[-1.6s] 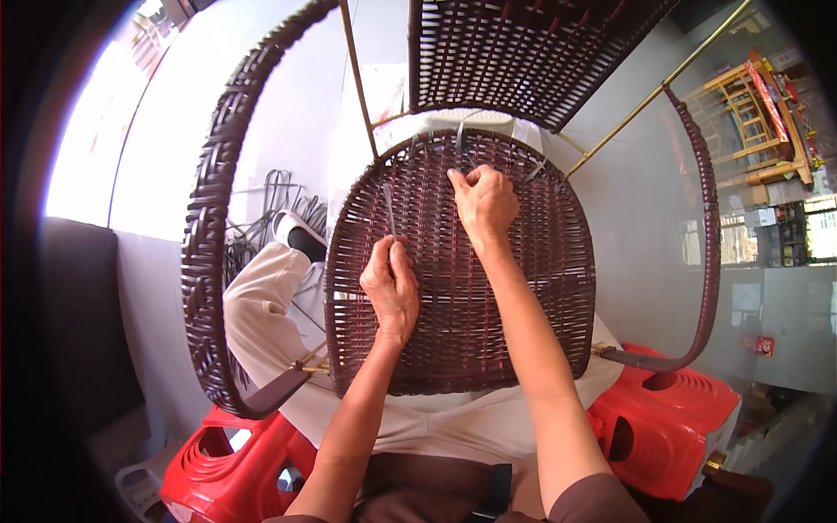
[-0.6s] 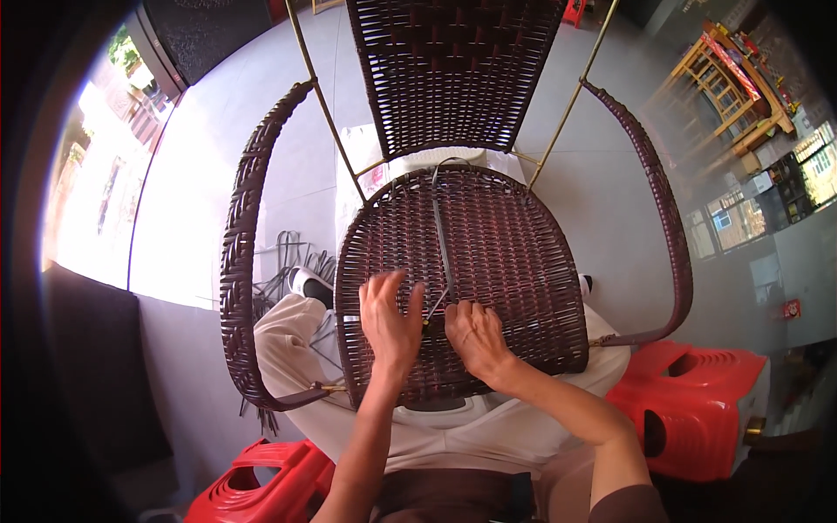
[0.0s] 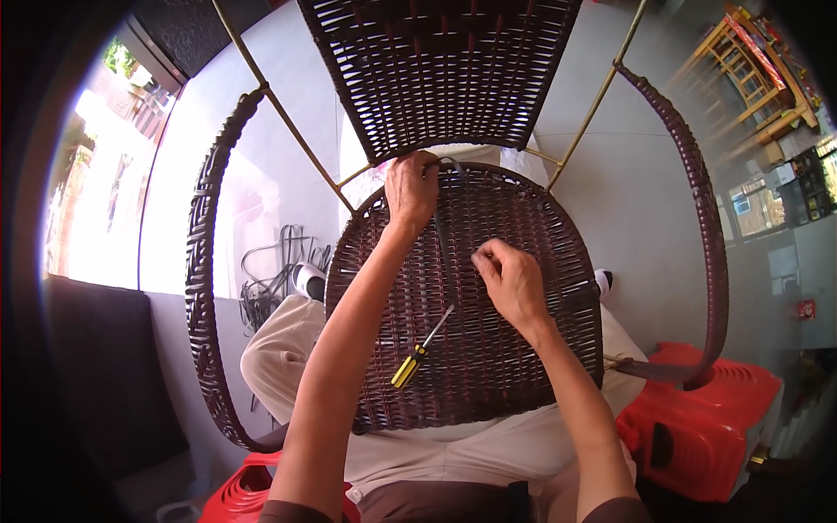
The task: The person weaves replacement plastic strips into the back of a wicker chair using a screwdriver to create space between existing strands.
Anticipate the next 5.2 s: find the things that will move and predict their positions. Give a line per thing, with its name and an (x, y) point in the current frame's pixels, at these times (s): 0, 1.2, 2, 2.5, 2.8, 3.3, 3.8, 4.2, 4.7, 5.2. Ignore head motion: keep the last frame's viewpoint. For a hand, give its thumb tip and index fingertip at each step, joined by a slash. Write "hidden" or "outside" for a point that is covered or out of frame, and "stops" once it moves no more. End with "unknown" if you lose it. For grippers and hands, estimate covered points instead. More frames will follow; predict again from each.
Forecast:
gray plastic weaving strip: (446, 163) (437, 195) (426, 193) (438, 214) (447, 221) (446, 252) (451, 284) (447, 302) (441, 328) (458, 338)
left hand: (433, 169)/(433, 160) (427, 217)/(433, 216) (409, 195)/(415, 196) (416, 167)/(417, 177) (418, 180)/(420, 188) (421, 200)/(431, 204) (422, 181)/(430, 175) (429, 184)/(420, 194) (423, 181)/(422, 182) (442, 236)/(454, 236)
right hand: (476, 255)/(483, 257) (449, 209)/(446, 216) (445, 190)/(441, 188) (446, 230)/(452, 230) (459, 237)/(459, 238) (457, 270)/(456, 269) (463, 326)/(463, 327) (452, 337)/(453, 338) (449, 381)/(452, 384) (465, 386)/(460, 384)

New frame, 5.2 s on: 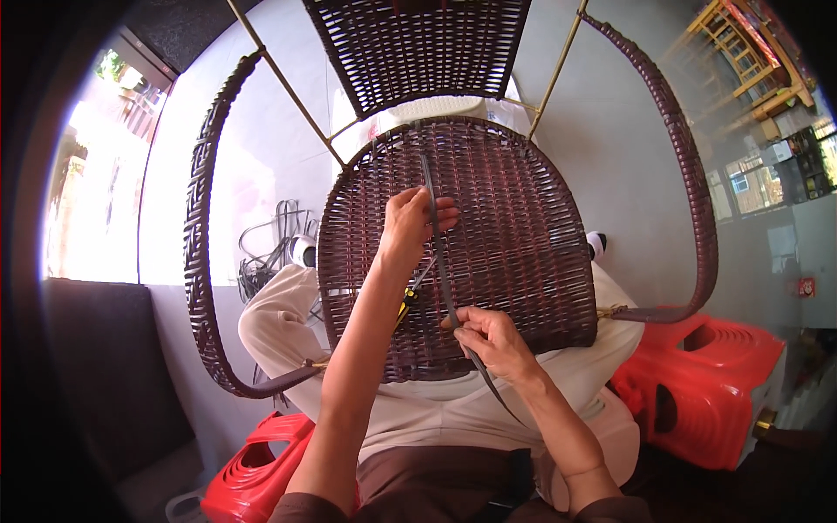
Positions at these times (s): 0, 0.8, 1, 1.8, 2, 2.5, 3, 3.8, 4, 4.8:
yellow and black screwdriver: (413, 289) (413, 289) (413, 289) (413, 289) (413, 289) (413, 289) (413, 289) (407, 270) (401, 223) (420, 197)
gray plastic weaving strip: (446, 285) (458, 288) (462, 261) (512, 296) (517, 299) (539, 276) (534, 244) (587, 95) (570, 92) (564, 103)
left hand: (427, 187)/(439, 188) (439, 223)/(456, 224) (467, 271)/(482, 270) (469, 386)/(475, 390) (459, 380)/(464, 384) (481, 358)/(480, 350) (486, 341)/(480, 332) (410, 283)/(399, 277) (408, 222)/(405, 229) (429, 197)/(421, 207)
right hand: (455, 333)/(449, 331) (475, 335)/(472, 327) (529, 305)/(529, 291) (491, 383)/(488, 371) (489, 369)/(484, 363) (497, 352)/(507, 348) (492, 332)/(494, 322) (692, 106)/(677, 89) (647, 74)/(644, 76) (655, 78)/(649, 78)

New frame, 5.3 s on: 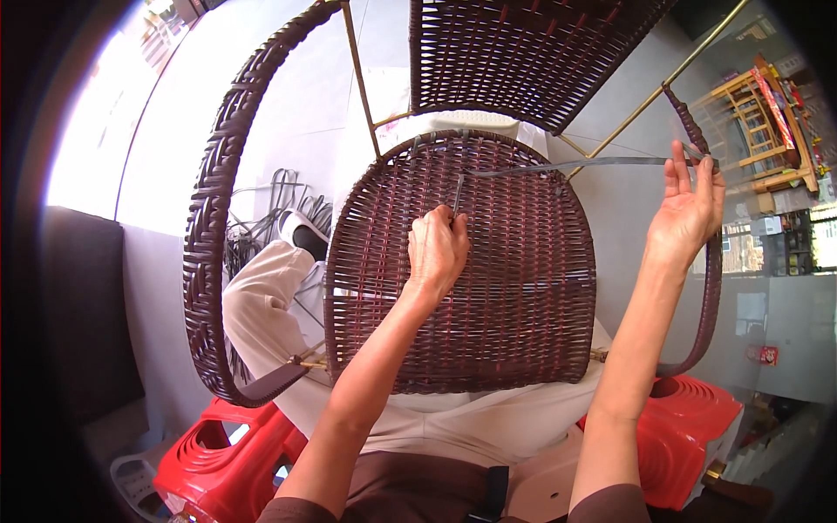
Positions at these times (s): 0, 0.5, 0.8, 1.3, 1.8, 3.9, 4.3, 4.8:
yellow and black screwdriver: (454, 213) (454, 206) (457, 210) (458, 215) (461, 216) (459, 222) (459, 224) (462, 228)
gray plastic weaving strip: (621, 161) (620, 155) (590, 162) (542, 175) (494, 184) stops
left hand: (460, 216)/(450, 224) (459, 208)/(448, 215) (464, 212)/(453, 220) (466, 217)/(457, 227) (470, 220)/(460, 224) (465, 226)/(458, 232) (466, 227)/(457, 233) (468, 234)/(459, 243)

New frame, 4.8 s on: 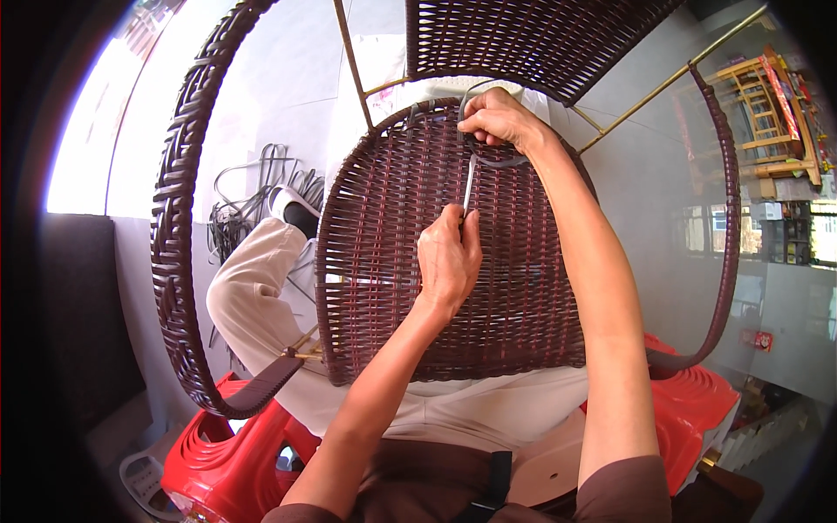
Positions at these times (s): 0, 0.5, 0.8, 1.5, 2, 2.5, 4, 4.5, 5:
left hand: (472, 212)/(462, 221) (458, 208)/(450, 221) (458, 202)/(448, 220) (458, 206)/(452, 225) (463, 203)/(452, 222) (467, 203)/(459, 224) stops

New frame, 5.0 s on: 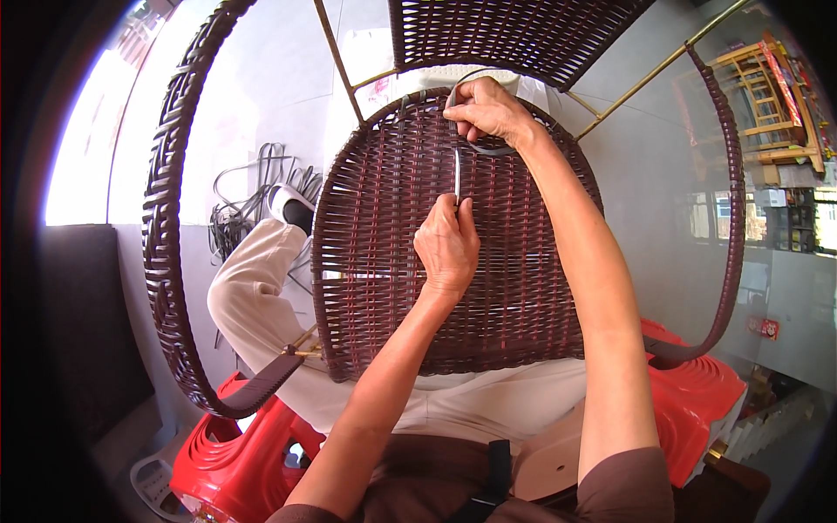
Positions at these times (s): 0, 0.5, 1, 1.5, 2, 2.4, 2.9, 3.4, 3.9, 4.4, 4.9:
yellow and black screwdriver: (458, 197) (455, 197) (423, 275) (443, 313) stops
gray plastic weaving strip: (496, 152) (502, 72) (521, 78) (508, 74) (481, 77) (452, 148) (456, 144) (452, 156) (456, 158) (454, 163) (457, 152)
left hand: (465, 200)/(456, 208) (463, 194)/(453, 207) (428, 283)/(415, 278) (420, 215)/(411, 213) (453, 112)/(442, 98) (426, 131)/(428, 130) (419, 117)/(420, 125) (422, 180)/(427, 171) (452, 196)/(457, 185) (443, 180)/(447, 166) (444, 82)/(457, 92)
right hand: (444, 112)/(448, 113) (444, 125)/(448, 127) (468, 181)/(475, 178) (459, 158)/(463, 152) (460, 206)/(457, 203) (487, 249)/(485, 255) (501, 251)/(497, 258) (482, 237)/(495, 241) (455, 153)/(453, 171) (470, 143)/(463, 144) (451, 166)/(467, 181)

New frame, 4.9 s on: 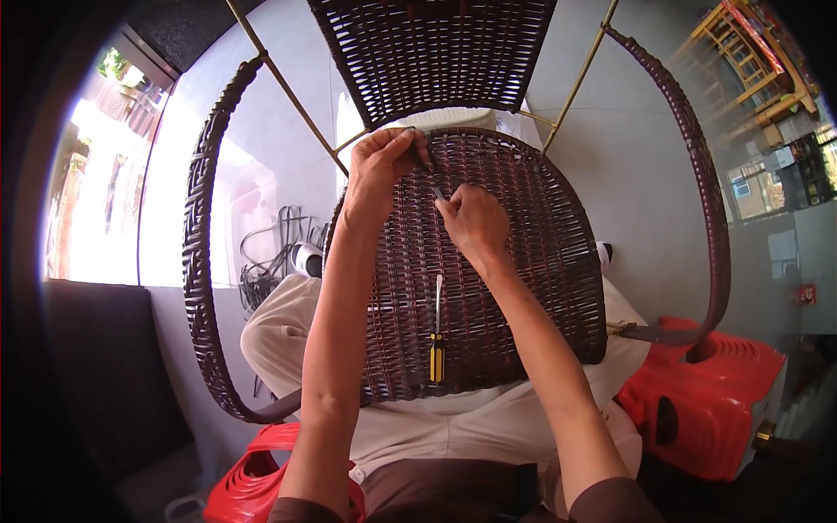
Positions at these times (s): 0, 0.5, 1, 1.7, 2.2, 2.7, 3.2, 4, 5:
gray plastic weaving strip: (435, 190) (439, 194) (452, 233) (466, 252) (462, 269) (468, 290) (469, 297) (463, 317) (458, 321)
left hand: (406, 132)/(420, 138) (410, 123)/(422, 129) (417, 147)/(424, 157) (418, 152)/(421, 154) (423, 168)/(412, 175) (422, 163)/(423, 159) (425, 161)/(423, 163) (414, 171)/(410, 165) (430, 198)/(436, 207)
right hand: (436, 204)/(454, 214) (443, 203)/(453, 209) (466, 261)/(475, 266) (488, 296)/(497, 302) (482, 315)/(491, 319) (483, 334)/(492, 340) (486, 350)/(492, 355) (476, 373)/(481, 377) (469, 385)/(462, 384)

